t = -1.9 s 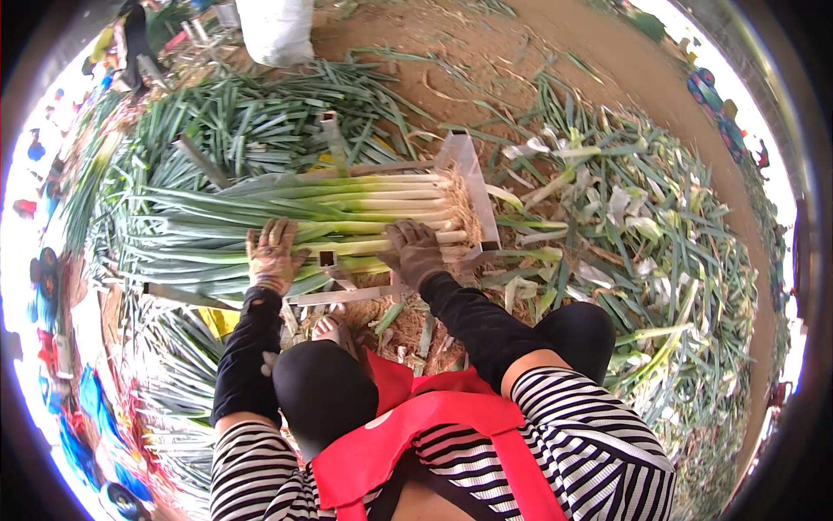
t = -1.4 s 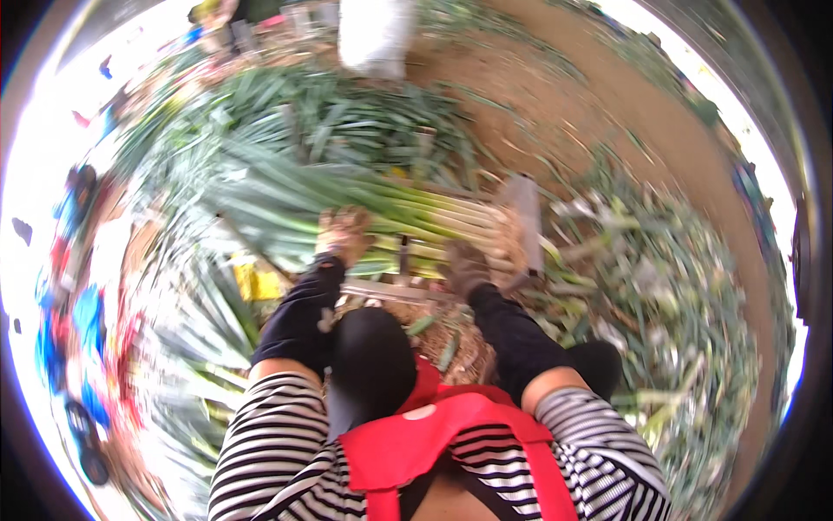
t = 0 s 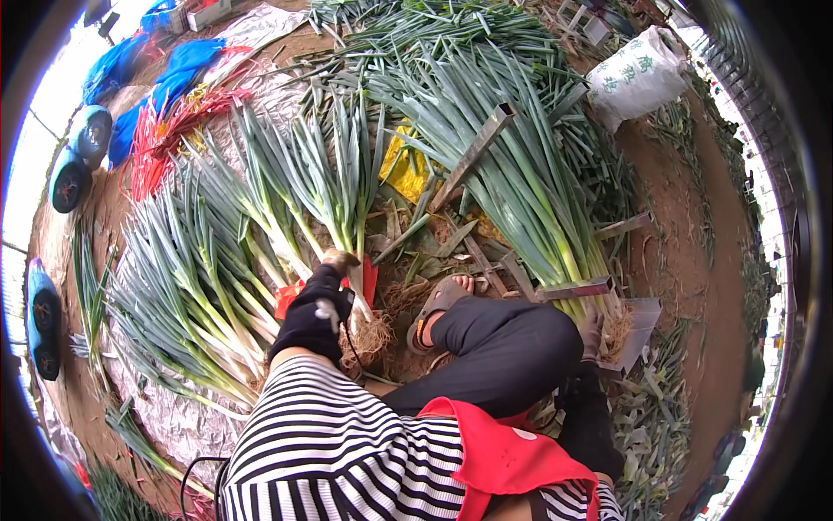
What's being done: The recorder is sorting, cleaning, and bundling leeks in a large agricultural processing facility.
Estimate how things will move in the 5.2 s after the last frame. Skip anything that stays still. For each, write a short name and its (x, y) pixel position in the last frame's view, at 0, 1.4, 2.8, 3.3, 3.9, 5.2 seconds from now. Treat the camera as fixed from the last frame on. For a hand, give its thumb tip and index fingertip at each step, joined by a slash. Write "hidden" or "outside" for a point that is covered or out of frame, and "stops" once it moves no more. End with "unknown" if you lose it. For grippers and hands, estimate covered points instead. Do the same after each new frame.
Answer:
small bunch of leeks: (333, 219) (484, 206) (570, 236) (573, 250) (573, 250) hidden
left hand: (353, 260)/(350, 257) (449, 166)/(466, 164) (565, 218)/(574, 201) (544, 238)/(557, 224) (551, 242)/(562, 227) (567, 231)/(570, 215)
right hand: (569, 315)/(589, 301) (614, 300)/(599, 283) (593, 321)/(601, 312) (567, 299)/(589, 291) (583, 298)/(589, 297) (589, 305)/(592, 305)

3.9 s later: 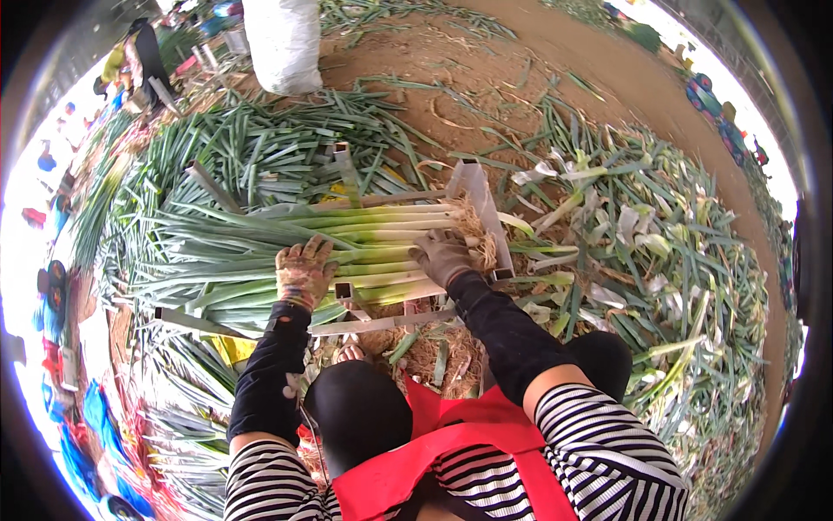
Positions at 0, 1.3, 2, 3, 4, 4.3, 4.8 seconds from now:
small bunch of leeks: (249, 402) (249, 402) (249, 402) (243, 365) (197, 305) (265, 247) (271, 246)
left hand: (332, 266)/(326, 242) (326, 247)/(314, 233) (282, 434)/(284, 433) (287, 362)/(284, 350) (180, 325)/(178, 269) (261, 260)/(270, 245) (326, 274)/(324, 256)
right hand: (410, 253)/(418, 239) (423, 249)/(429, 239) (444, 233)/(448, 219) (388, 215)/(386, 199) (425, 271)/(384, 220) (398, 227)/(402, 212) (432, 192)/(423, 178)

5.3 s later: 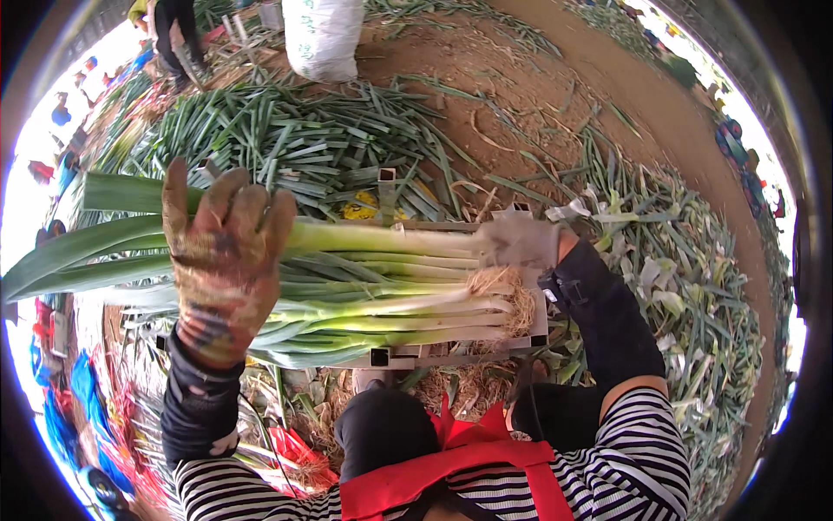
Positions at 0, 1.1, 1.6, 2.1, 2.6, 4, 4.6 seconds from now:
small bunch of leeks: (302, 237) (363, 234) (361, 240) (352, 240) (335, 319) (374, 239) (382, 240)
left hand: (268, 223)/(283, 198) (353, 244)/(348, 224) (360, 251)/(354, 228) (344, 237)/(348, 199) (318, 326)/(333, 276) (369, 249)/(368, 232) (377, 260)/(379, 231)
right hand: (487, 266)/(484, 244) (505, 250)/(503, 246) (450, 243)/(451, 244) (456, 307)/(455, 295) (457, 323)/(449, 303) (492, 243)/(493, 239) (449, 253)/(449, 249)

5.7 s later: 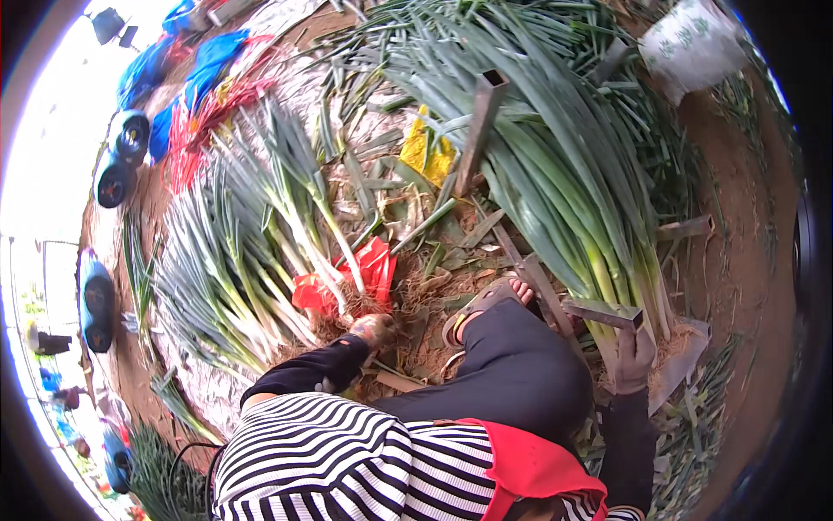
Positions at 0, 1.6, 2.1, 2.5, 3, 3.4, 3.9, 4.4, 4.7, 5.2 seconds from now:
pair of leeks: (297, 228) (396, 204) (409, 209) (401, 211) (409, 222) (395, 211) (618, 184) (602, 188) (601, 198) (605, 205)
left hand: (395, 326)/(391, 327) (453, 230)/(467, 231) (465, 232)/(476, 235) (469, 244)/(488, 247) (441, 225)/(468, 224) (327, 165)/(346, 145) (600, 126)/(602, 129) (605, 177)/(605, 184) (617, 233)/(626, 223) (593, 222)/(604, 205)
right hand: (624, 327)/(624, 320) (517, 290)/(516, 265) (538, 304)/(548, 262) (541, 285)/(551, 271) (526, 320)/(535, 274) (576, 361)/(594, 300) (656, 323)/(663, 314) (623, 288)/(630, 273) (635, 269)/(629, 288) (624, 278)/(623, 286)

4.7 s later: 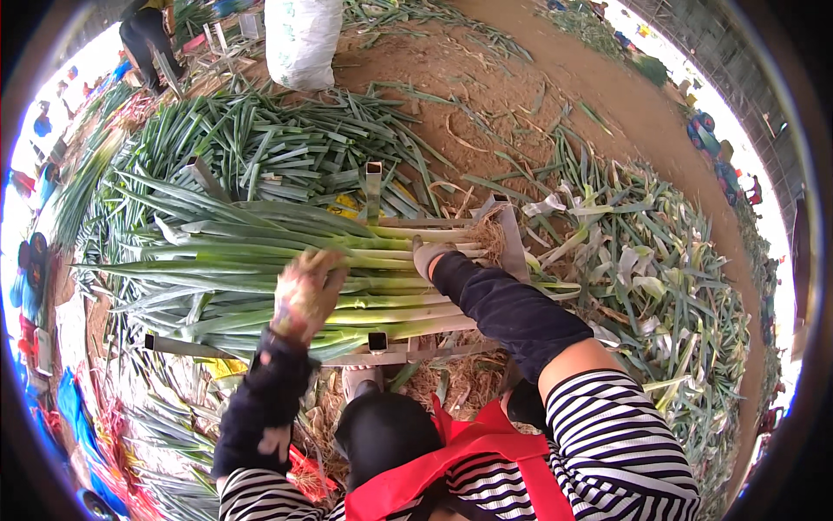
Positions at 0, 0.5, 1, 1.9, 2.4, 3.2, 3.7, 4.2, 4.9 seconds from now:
single leek: hidden hidden hidden (224, 445) (228, 401) (272, 250) (349, 236) (365, 245) hidden
left hand: (339, 270)/(338, 254) (334, 271)/(329, 247) (318, 258)/(308, 228) (281, 445)/(281, 451) (298, 370)/(302, 361) (189, 256)/(223, 242) (341, 242)/(336, 218) (369, 255)/(362, 228) (296, 448)/(269, 445)
right hand: (408, 239)/(428, 247) (415, 248)/(426, 249) (404, 247)/(401, 249) (378, 338)/(361, 328) (326, 396)/(304, 368) (464, 233)/(457, 222) (468, 251)/(466, 247) (483, 255)/(484, 254) (457, 224)/(448, 208)

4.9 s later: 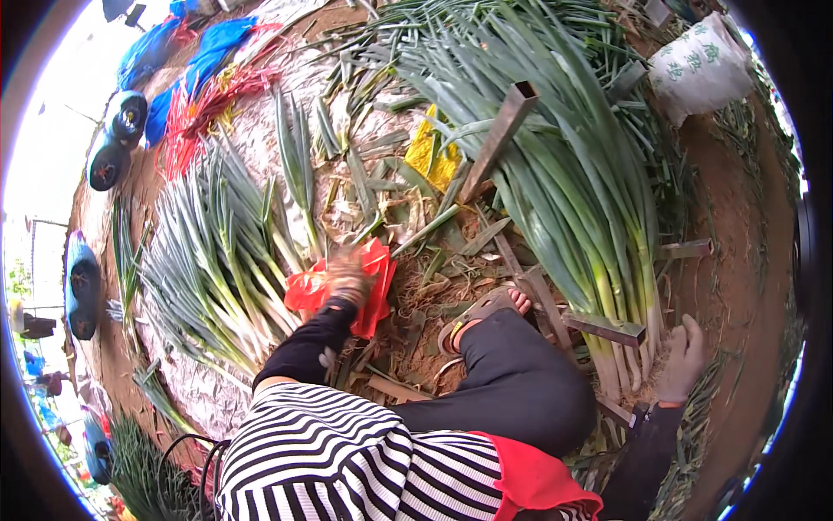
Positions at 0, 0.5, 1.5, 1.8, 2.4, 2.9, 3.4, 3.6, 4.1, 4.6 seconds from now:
red plastic bag: (341, 289) (377, 305) (355, 288) stops
single leek: (310, 221) (310, 221) (281, 163) (316, 199) (363, 180) (374, 195) (371, 196) (340, 206) (358, 225) (264, 270)
single leek: (277, 237) (277, 237) (277, 237) (277, 237) (277, 237) (285, 230) (243, 209) (258, 217) (335, 230) (292, 244)
left hand: (376, 273)/(362, 245) (370, 303)/(359, 296) (313, 203)/(317, 204) (408, 259)/(426, 254) (352, 263)/(345, 252) (336, 284)/(331, 283) (306, 256)/(317, 255) (381, 263)/(399, 257) (424, 236)/(455, 237) (315, 187)/(354, 156)
right hand: (681, 329)/(686, 315) (659, 322)/(662, 308) (629, 334)/(632, 318) (524, 318)/(532, 273) (501, 238)/(501, 199) (503, 258)/(510, 220) (496, 254)/(505, 225) (467, 255)/(476, 215) (483, 289)/(485, 240) (559, 376)/(576, 331)

